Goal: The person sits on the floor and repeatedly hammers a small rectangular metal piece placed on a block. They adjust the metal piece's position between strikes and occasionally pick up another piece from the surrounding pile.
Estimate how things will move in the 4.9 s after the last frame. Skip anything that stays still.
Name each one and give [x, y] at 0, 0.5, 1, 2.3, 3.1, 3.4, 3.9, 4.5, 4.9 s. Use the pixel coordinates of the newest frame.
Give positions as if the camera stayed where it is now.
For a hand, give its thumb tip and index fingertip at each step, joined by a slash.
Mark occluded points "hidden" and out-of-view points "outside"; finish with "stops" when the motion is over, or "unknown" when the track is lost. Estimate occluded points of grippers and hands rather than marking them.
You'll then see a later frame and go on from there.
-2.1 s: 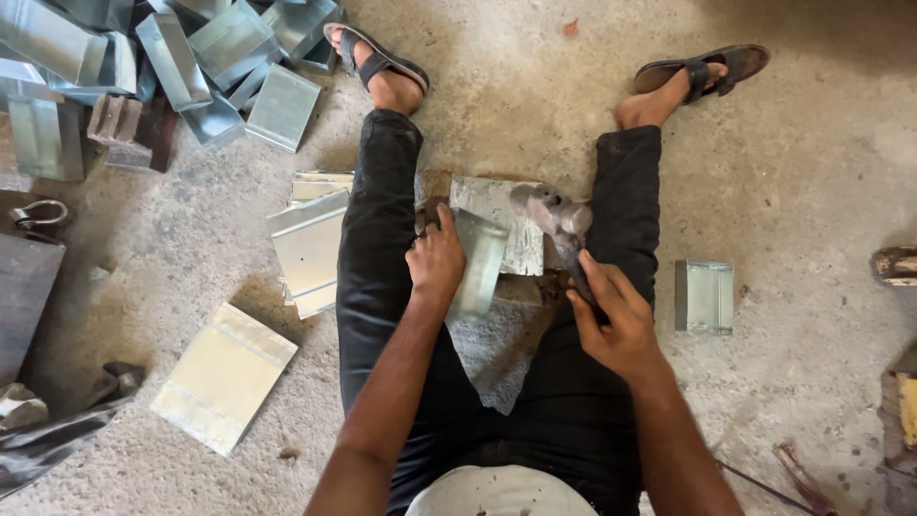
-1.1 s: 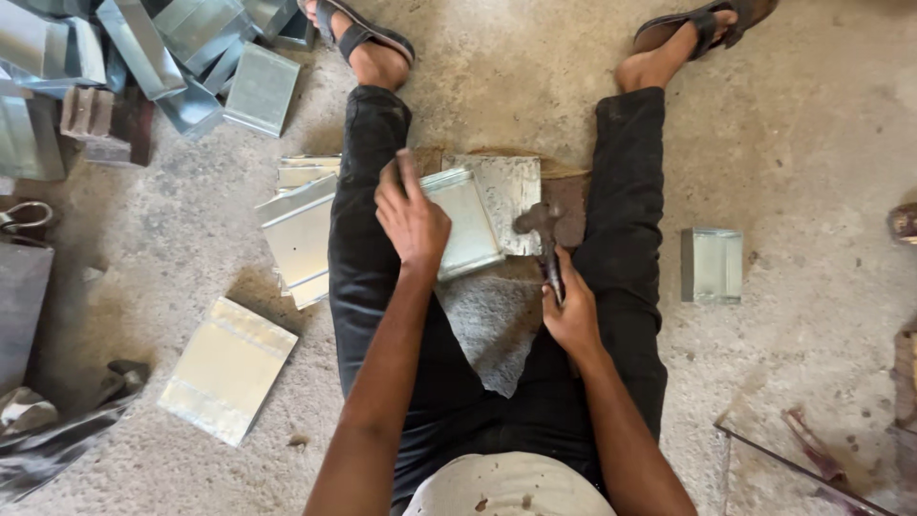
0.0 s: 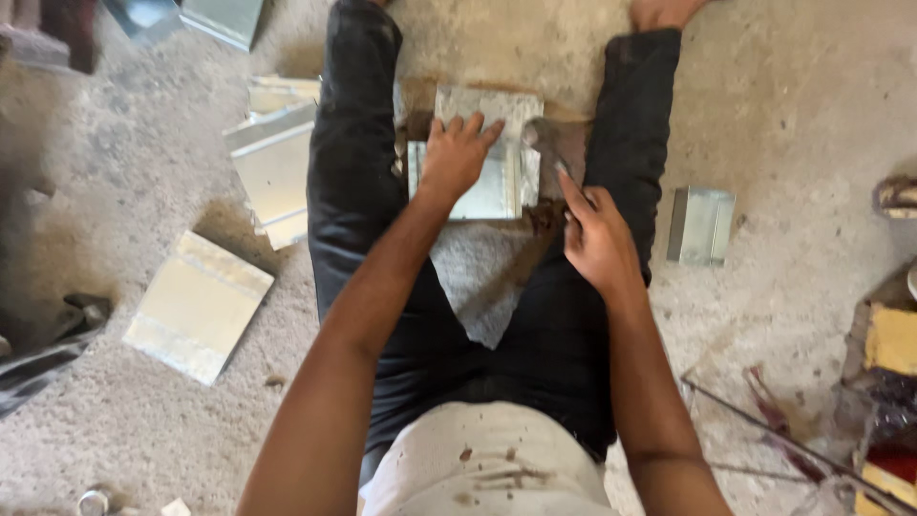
ball-peen hammer: [559, 169] [594, 237] [609, 174] [526, 199] [510, 177] [511, 177] [562, 165] [575, 153] [590, 176]
folded sheet-metal tray: [467, 181] [471, 179] [464, 174] [554, 145] [564, 143] [562, 139] [538, 142] [478, 164] [469, 176]
left hand: [477, 147]/[502, 122] [502, 160]/[504, 151] [500, 152]/[498, 151] [499, 170]/[492, 140] [506, 171]/[496, 143] [505, 173]/[495, 145] [490, 174]/[476, 137] [443, 170]/[447, 145] [438, 168]/[429, 128]
right hand: [575, 219]/[565, 166] [576, 256]/[602, 211] [601, 220]/[621, 165] [555, 244]/[564, 193] [543, 222]/[539, 170] [540, 223]/[539, 172] [586, 215]/[589, 162] [592, 216]/[604, 156] [595, 221]/[610, 170]

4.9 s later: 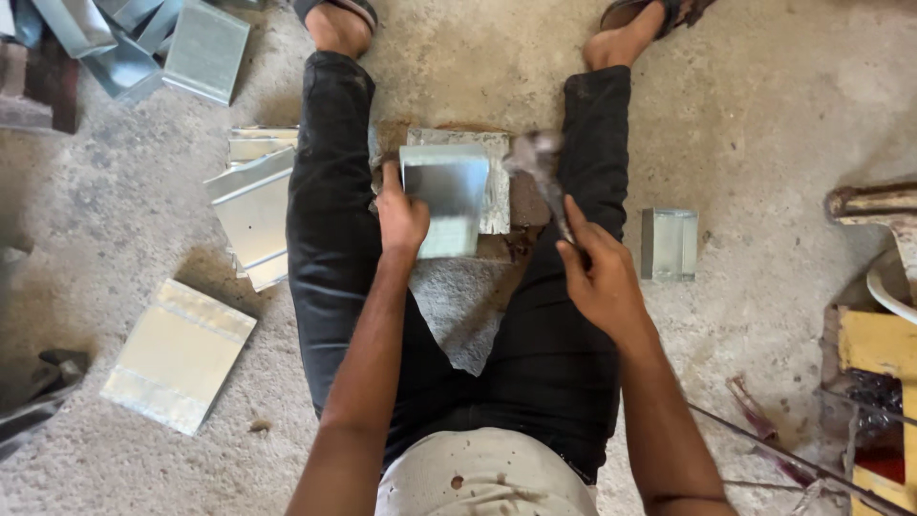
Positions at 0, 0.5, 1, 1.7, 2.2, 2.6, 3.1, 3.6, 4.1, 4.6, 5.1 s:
ball-peen hammer: [552, 198] [527, 240] [532, 233] [547, 285] [558, 247] [558, 247] [558, 247] [522, 224] [548, 248] [575, 249] [509, 231]
folded sheet-metal tray: [443, 198] [439, 209] [442, 211] hidden hidden hidden outside outside outside hidden hidden
folded sheet-metal tray: [669, 244] [669, 244] [669, 244] [669, 244] [669, 244] [689, 292] [666, 135] [402, 185] [433, 202] [483, 202] [482, 196]
left hand: [411, 194]/[399, 156] [397, 184]/[390, 164] [424, 193]/[395, 163] [289, 197]/[264, 164] [385, 236]/[373, 212] [414, 223]/[416, 210] [419, 216]/[417, 202] [453, 234]/[445, 200] [433, 169]/[415, 136] [464, 202]/[456, 167] [472, 201]/[471, 167]
right hand: [562, 238]/[571, 190] [516, 261]/[533, 221] [522, 253]/[534, 217] [523, 306]/[526, 281] [641, 286]/[688, 259] [630, 310]/[631, 309] [642, 193]/[642, 187] [519, 238]/[525, 206] [536, 263]/[545, 234] [559, 292]/[587, 247] [516, 279]/[530, 216]

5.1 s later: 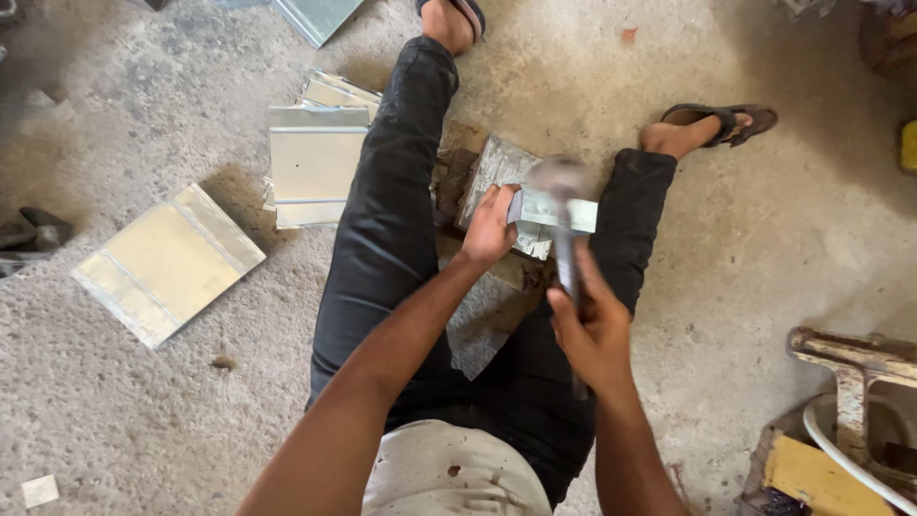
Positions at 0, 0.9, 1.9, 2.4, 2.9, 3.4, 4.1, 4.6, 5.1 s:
ball-peen hammer: [566, 251] [561, 264] [557, 266] [703, 263] [615, 224] [615, 259] [560, 231] [566, 246] [772, 305]
folded sheet-metal tray: [553, 212] [545, 209] [561, 212] [574, 198] [591, 191] [618, 175] [536, 203] [531, 202] [592, 215]
left hand: [506, 219]/[520, 188] [511, 220]/[525, 187] [503, 213]/[515, 179] [518, 187]/[526, 177] [515, 183]/[518, 179] [499, 209]/[503, 174] [505, 214]/[510, 190] [502, 213]/[503, 182] [476, 213]/[487, 179]
right hand: [558, 296]/[587, 244] [568, 314]/[586, 273] [556, 315]/[572, 278] [671, 319]/[702, 287] [604, 255]/[618, 225] [603, 308]/[627, 270] [551, 272]/[571, 234] [557, 288]/[573, 255] [722, 360]/[764, 333]

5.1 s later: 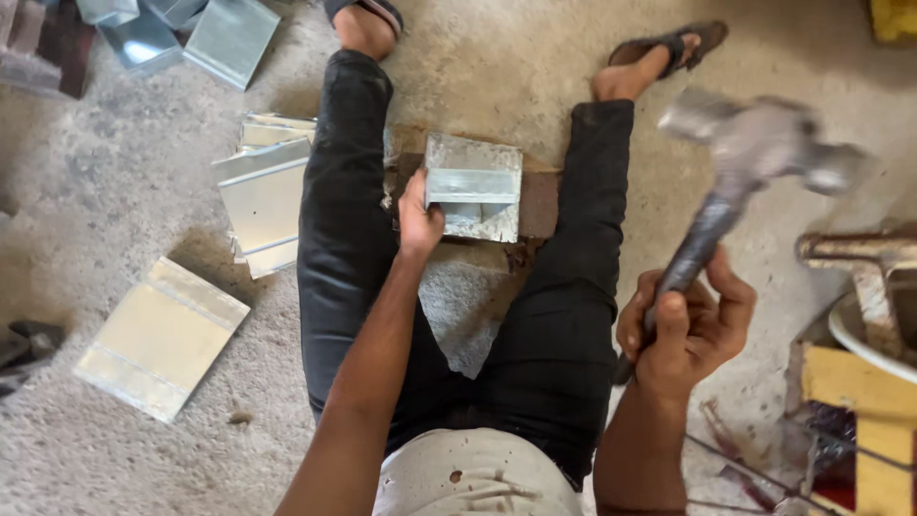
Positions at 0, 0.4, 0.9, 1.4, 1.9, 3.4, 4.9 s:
ball-peen hammer: [709, 226] [581, 214] [558, 225] [555, 238] [511, 234] [504, 254] [505, 232]
folded sheet-metal tray: [471, 192] [461, 187] [457, 188] [463, 181] [468, 193] [393, 151] [476, 161]
left hand: [431, 204]/[430, 168] [420, 198]/[425, 172] [419, 201]/[427, 178] [424, 201]/[421, 166] [433, 207]/[435, 176] [369, 159]/[325, 126] [430, 190]/[420, 147]
right hand: [671, 294]/[706, 257] [582, 254]/[590, 217] [558, 266]/[566, 229] [558, 283]/[567, 247] [512, 276]/[520, 244] [497, 259]/[499, 247] [499, 232]/[502, 225]

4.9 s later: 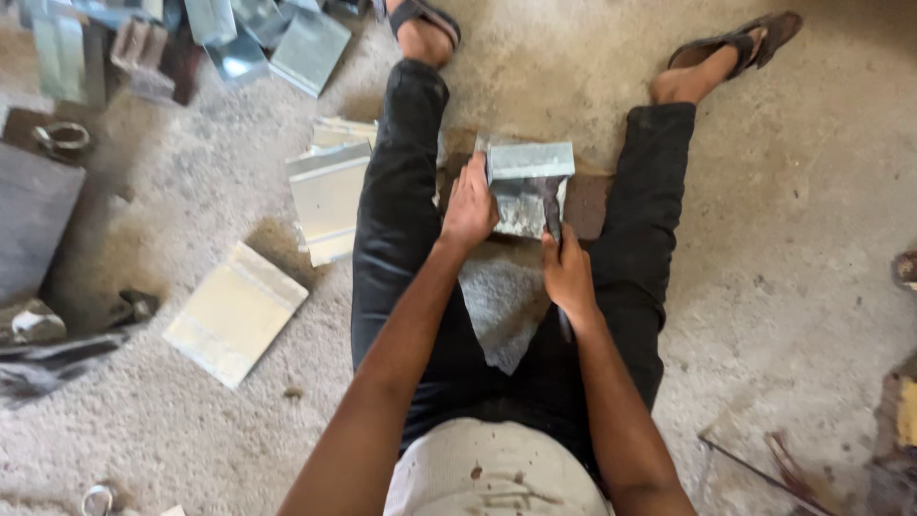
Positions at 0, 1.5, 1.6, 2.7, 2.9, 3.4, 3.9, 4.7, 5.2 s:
ball-peen hammer: [555, 236] [604, 230] [612, 213] [686, 225] [598, 209] [595, 217] [576, 214] [542, 220] [573, 237]
folded sheet-metal tray: [530, 166] [490, 206] [493, 209] [487, 200] [485, 200] [487, 201] [550, 177] stops
left hand: [484, 193]/[476, 152] [486, 181]/[521, 164] [490, 182]/[523, 168] [519, 186]/[517, 186] [518, 183]/[516, 183] [514, 182]/[514, 182] [515, 203]/[511, 171] [521, 201]/[514, 166] [523, 204]/[515, 170]
right hand: [548, 236]/[552, 229] [597, 226]/[586, 242] [604, 220]/[593, 234] [657, 249]/[647, 223] [597, 225]/[596, 224] [587, 239]/[581, 235] [553, 259]/[547, 236] [541, 244]/[538, 230] [566, 275]/[563, 258]

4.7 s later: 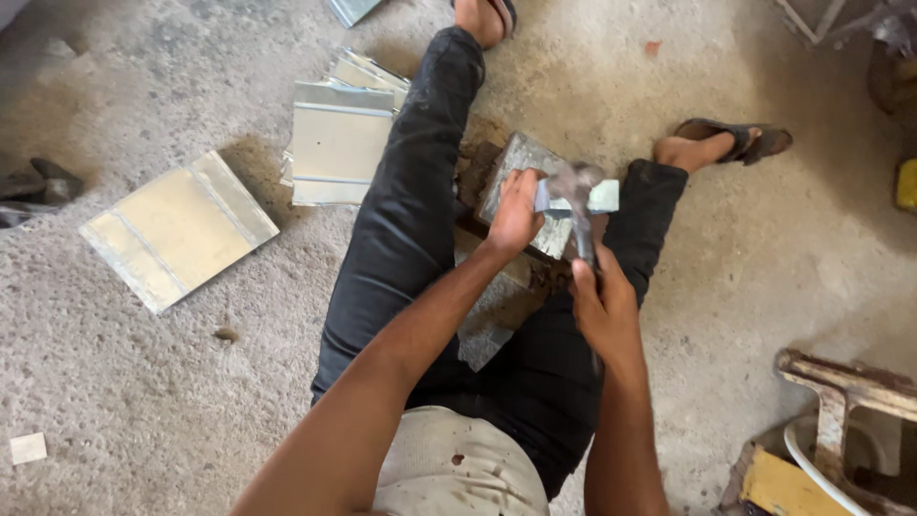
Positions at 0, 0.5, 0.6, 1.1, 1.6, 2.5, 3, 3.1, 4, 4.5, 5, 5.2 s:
ball-peen hammer: [583, 236] [609, 261] [589, 254] [614, 259] [670, 258] [595, 218] [565, 253] [553, 259] [548, 257] [555, 216] [558, 192] [552, 194]
folded sheet-metal tray: [577, 196] [577, 195] [578, 193] [575, 194] [483, 183] [490, 185] [492, 182] [489, 186] [536, 138] [574, 143] stops
left hand: [535, 209]/[545, 175] [535, 213]/[543, 179] [536, 210]/[544, 177] [532, 212]/[539, 176] [529, 175]/[528, 173] [523, 174]/[520, 174] [524, 175]/[521, 176] [524, 176]/[522, 175] [504, 130]/[524, 97] [535, 154]/[587, 134] stops
right hand: [578, 259]/[573, 244] [595, 294]/[590, 277] [585, 289]/[584, 272] [599, 296]/[595, 279] [654, 285]/[638, 266] [595, 233]/[581, 228] [564, 254]/[549, 259] [555, 257]/[541, 262] [548, 263]/[533, 268] [550, 228]/[553, 226] [550, 210]/[555, 210] [547, 202]/[551, 206]

